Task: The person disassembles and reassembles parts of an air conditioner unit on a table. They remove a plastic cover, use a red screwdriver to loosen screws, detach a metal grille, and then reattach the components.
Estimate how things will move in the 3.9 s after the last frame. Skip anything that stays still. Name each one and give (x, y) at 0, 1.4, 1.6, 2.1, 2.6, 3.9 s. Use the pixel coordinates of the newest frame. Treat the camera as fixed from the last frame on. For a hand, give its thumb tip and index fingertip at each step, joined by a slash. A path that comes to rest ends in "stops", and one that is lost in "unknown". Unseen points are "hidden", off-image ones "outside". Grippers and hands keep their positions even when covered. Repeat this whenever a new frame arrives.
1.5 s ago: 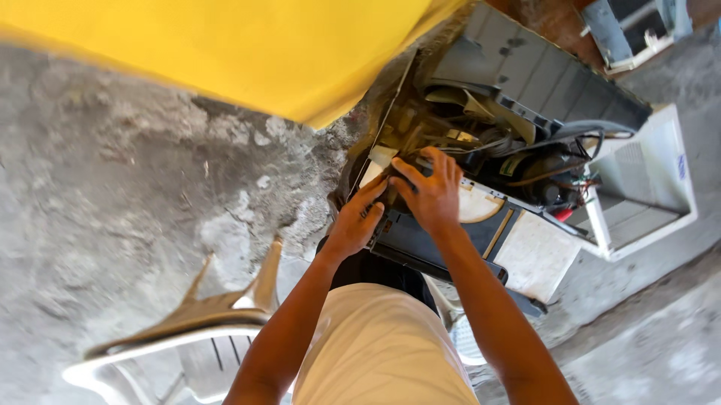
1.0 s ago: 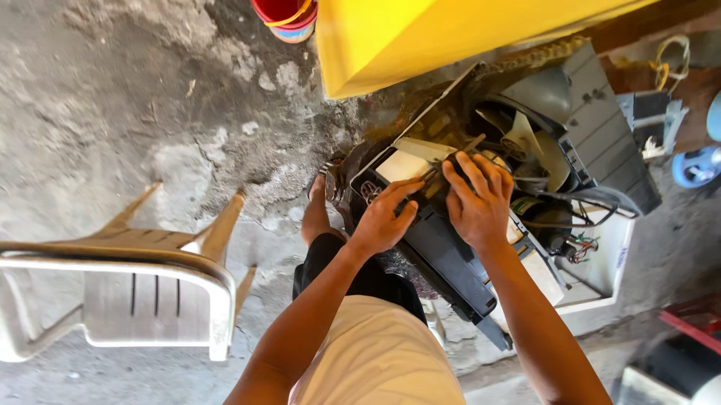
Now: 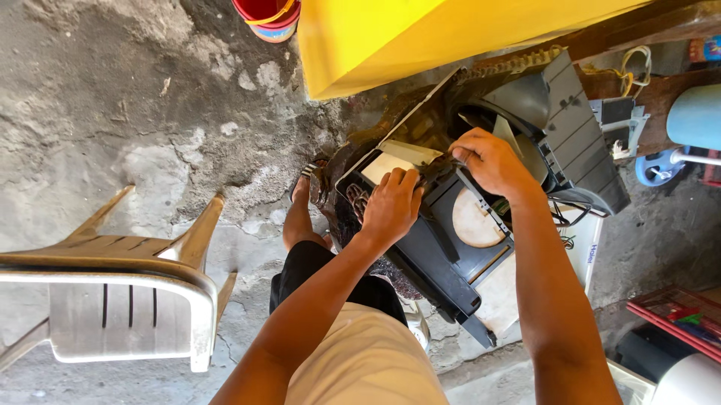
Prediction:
air conditioner unit: (479, 191) (453, 185) (455, 183) (453, 177) (444, 168) (400, 123)
left hand: (422, 190)/(415, 177) (371, 232)/(364, 205) (377, 231)/(377, 199) (382, 229)/(385, 200) (354, 210)/(351, 181) (382, 208)/(384, 179)
right hand: (457, 154)/(454, 151) (457, 150)/(455, 147) (462, 148)/(465, 136) (469, 145)/(473, 128) (470, 136)/(475, 119) (470, 118)/(479, 117)

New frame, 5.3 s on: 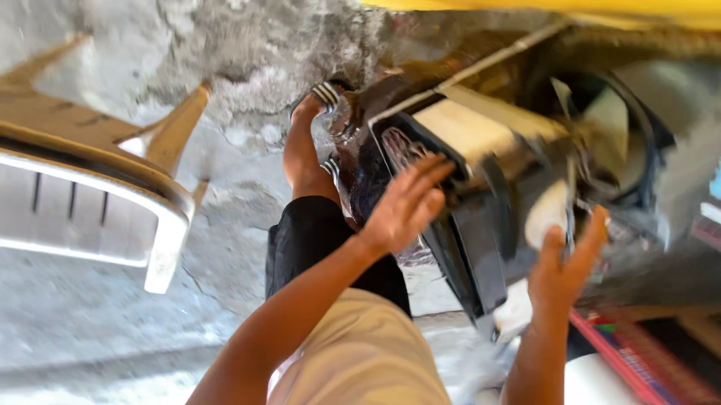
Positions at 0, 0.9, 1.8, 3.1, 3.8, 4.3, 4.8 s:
air conditioner unit: (518, 174) (613, 294) (607, 259) (607, 247) (588, 265) (595, 267) (581, 270)
left hand: (438, 198)/(444, 166) (500, 266)/(528, 249) (510, 294)/(544, 276) (499, 298)/(536, 269) (525, 267)/(569, 236) (523, 265)/(564, 232) (526, 282)/(569, 258)
right hand: (553, 229)/(595, 210) (487, 280)/(526, 270) (562, 290)/(579, 290) (553, 298)/(573, 285) (531, 291)/(563, 284) (511, 291)/(564, 280) (509, 283)/(561, 280)

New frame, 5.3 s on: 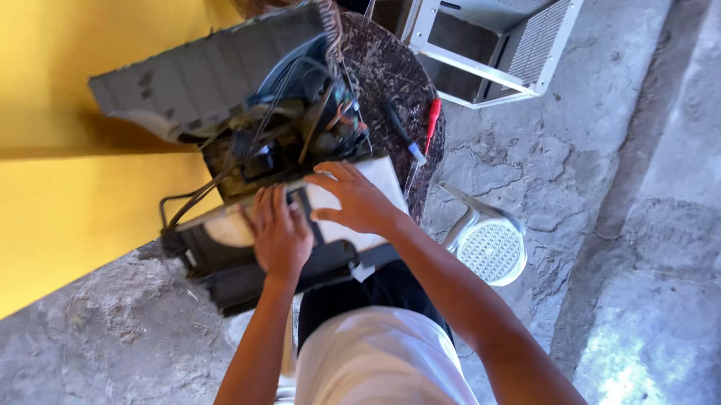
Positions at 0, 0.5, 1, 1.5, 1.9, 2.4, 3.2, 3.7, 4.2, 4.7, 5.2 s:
air conditioner unit: (276, 163) (262, 157) (267, 168) (269, 173) (263, 174) (257, 184) (256, 185) (258, 182) (254, 185) stops
left hand: (293, 205)/(281, 185) (283, 212)/(270, 194) (287, 215)/(272, 197) (288, 218)/(278, 209) (291, 220)/(276, 206) (290, 220)/(278, 217) (289, 220)/(278, 219) (288, 219)/(271, 217) (287, 220)/(268, 212) (291, 218)/(273, 217) (292, 215)/(277, 218)
right hand: (316, 216)/(308, 177) (408, 137)/(409, 127) (408, 134)/(410, 133) (412, 114)/(409, 110) (291, 189)/(290, 193) (287, 196)/(288, 199) (285, 198)/(289, 198) (283, 197)/(285, 195) (286, 199)/(284, 197) (278, 178)/(281, 176) (277, 170)/(277, 163)

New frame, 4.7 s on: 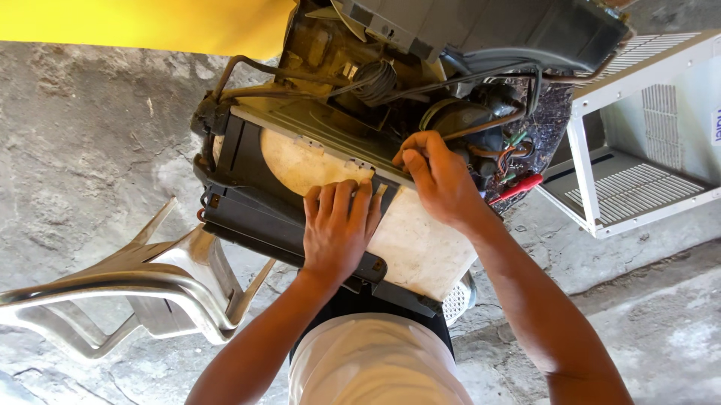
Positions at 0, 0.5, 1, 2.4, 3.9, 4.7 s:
small metal screw: (399, 150) (409, 141) (406, 153) (378, 181) hidden hidden
left hand: (378, 199)/(364, 184) (381, 198)/(365, 187) (371, 205)/(356, 192) stops
right hand: (406, 152)/(406, 148) (412, 143)/(418, 135) (409, 155)/(414, 147) (384, 183)/(379, 181) (372, 176)/(380, 183) (379, 171)/(384, 178)

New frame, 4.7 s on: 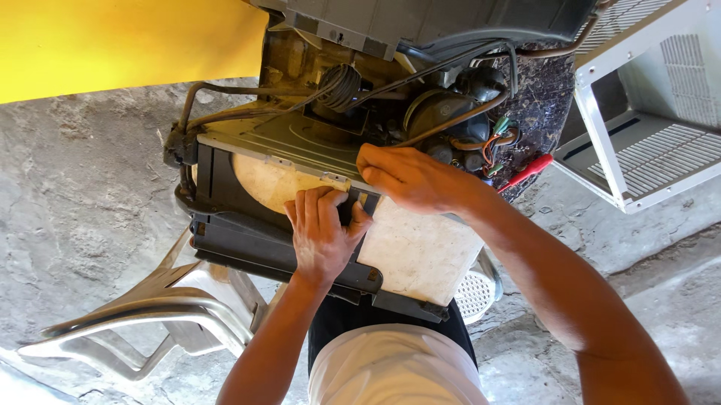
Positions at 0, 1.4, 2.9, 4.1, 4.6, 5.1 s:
air conditioner unit: (344, 141) (362, 133) (339, 145) (346, 149) stops
red screwdriver: (528, 171) (516, 183) (389, 93) (391, 87) (379, 86) (380, 84)
left hand: (359, 201)/(341, 196) (351, 201)/(350, 179) (342, 201)/(345, 177) (371, 165)/(357, 159) (366, 162)/(355, 170) (365, 163)/(358, 173)
right hand: (364, 170)/(372, 175) (508, 178)/(533, 181) (387, 93)/(386, 73) (361, 102)/(377, 97) (365, 117)/(359, 112) (364, 114)/(360, 112)

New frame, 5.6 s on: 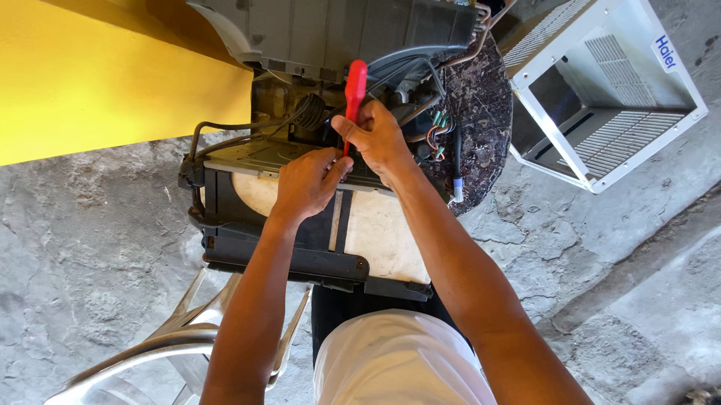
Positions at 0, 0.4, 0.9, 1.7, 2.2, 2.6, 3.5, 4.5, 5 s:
air conditioner unit: (332, 149) (333, 150) (333, 150) (332, 150) (332, 146) (339, 143) (332, 142) (336, 157) (325, 162)
red screwdriver: (353, 99) (353, 100) (354, 101) (346, 103) (343, 96) (470, 69) (483, 188) (481, 173) (467, 175)
left hand: (349, 160)/(343, 168) (351, 161)/(343, 172) (352, 160)/(345, 173) (350, 158)/(342, 169) (341, 160)/(340, 160) (356, 170)/(347, 166) (292, 56)/(301, 75) (225, 261)/(228, 257) (217, 265)/(223, 267)
right hand: (335, 119)/(348, 118) (333, 121)/(346, 119) (351, 124)/(341, 119) (348, 125)/(333, 123) (332, 121)/(342, 123) (462, 101)/(455, 97) (478, 192)/(474, 194) (468, 177)/(478, 175) (471, 188)/(480, 185)

